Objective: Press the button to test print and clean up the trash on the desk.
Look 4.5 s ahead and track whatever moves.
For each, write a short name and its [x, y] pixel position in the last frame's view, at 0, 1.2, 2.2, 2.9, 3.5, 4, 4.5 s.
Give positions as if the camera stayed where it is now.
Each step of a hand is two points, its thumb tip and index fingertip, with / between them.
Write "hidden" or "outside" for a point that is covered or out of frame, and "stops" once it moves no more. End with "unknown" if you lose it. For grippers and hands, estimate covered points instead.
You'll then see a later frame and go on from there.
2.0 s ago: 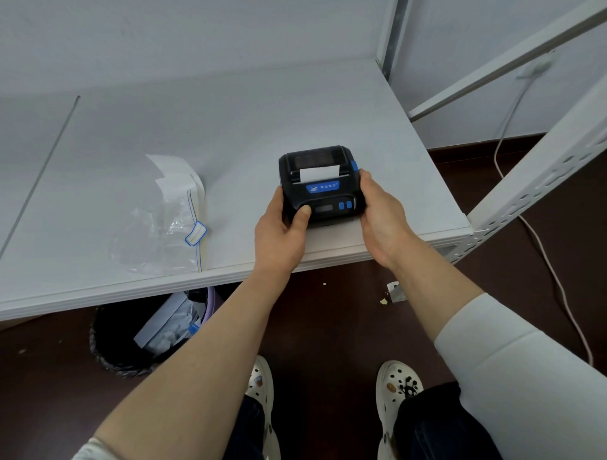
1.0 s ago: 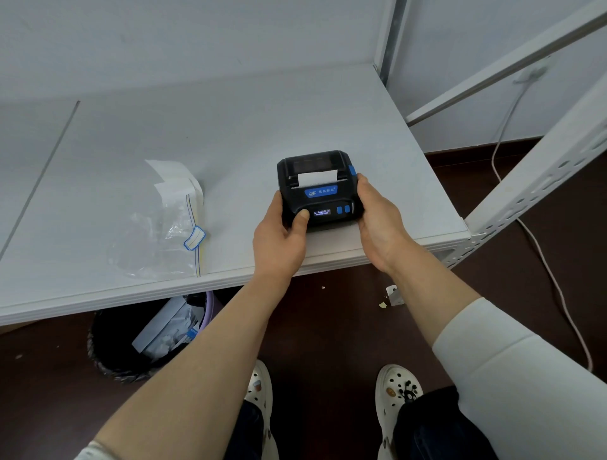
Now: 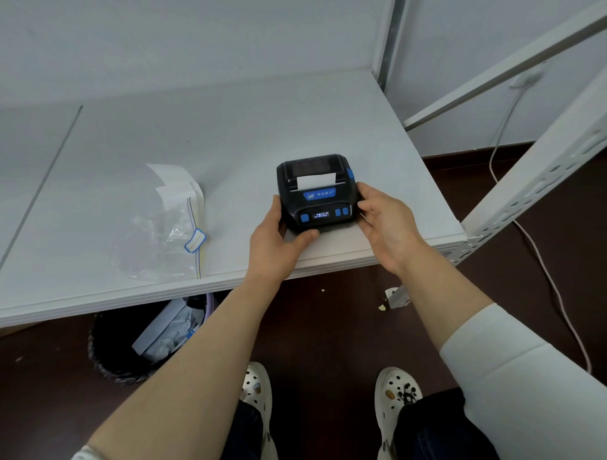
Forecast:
right hand: [360, 206]/[346, 188] [344, 206]/[341, 181] [345, 210]/[339, 188] [356, 221]/[334, 191] [358, 225]/[337, 186] [359, 226]/[337, 180] [359, 228]/[336, 185]

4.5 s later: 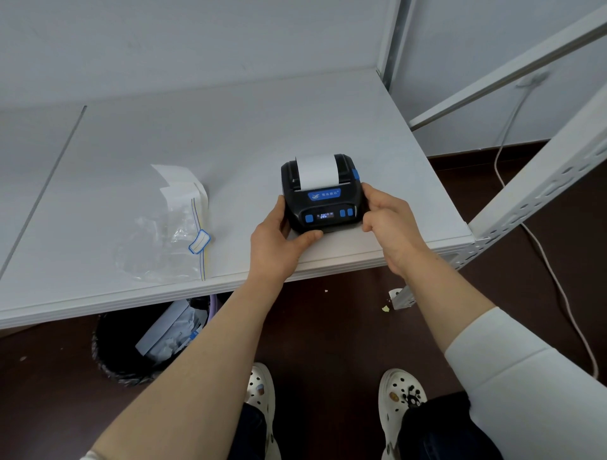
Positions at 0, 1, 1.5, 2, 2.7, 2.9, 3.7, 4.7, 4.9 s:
clear plastic zip bag with blue-edged label: [166, 244] [166, 244] [166, 244] [166, 244] [166, 244] [166, 244] [116, 236] [64, 256] [40, 273]
white paper scrap: [181, 187] [181, 187] [181, 187] [181, 187] [181, 187] [181, 187] [182, 180] [93, 253] [76, 284]
left hand: [319, 234]/[299, 196] [320, 233]/[299, 195] [320, 233]/[298, 194] [320, 233]/[296, 194] [165, 241]/[159, 207] [145, 243]/[135, 214] [106, 240]/[102, 237] [13, 217]/[96, 238] [59, 286]/[54, 268]
right hand: [365, 230]/[342, 186] [366, 230]/[343, 184] [365, 230]/[344, 183] [366, 229]/[343, 181] [239, 207]/[235, 196] [197, 223]/[216, 213] [183, 193]/[193, 171] [107, 238]/[87, 239] [76, 261]/[60, 253]

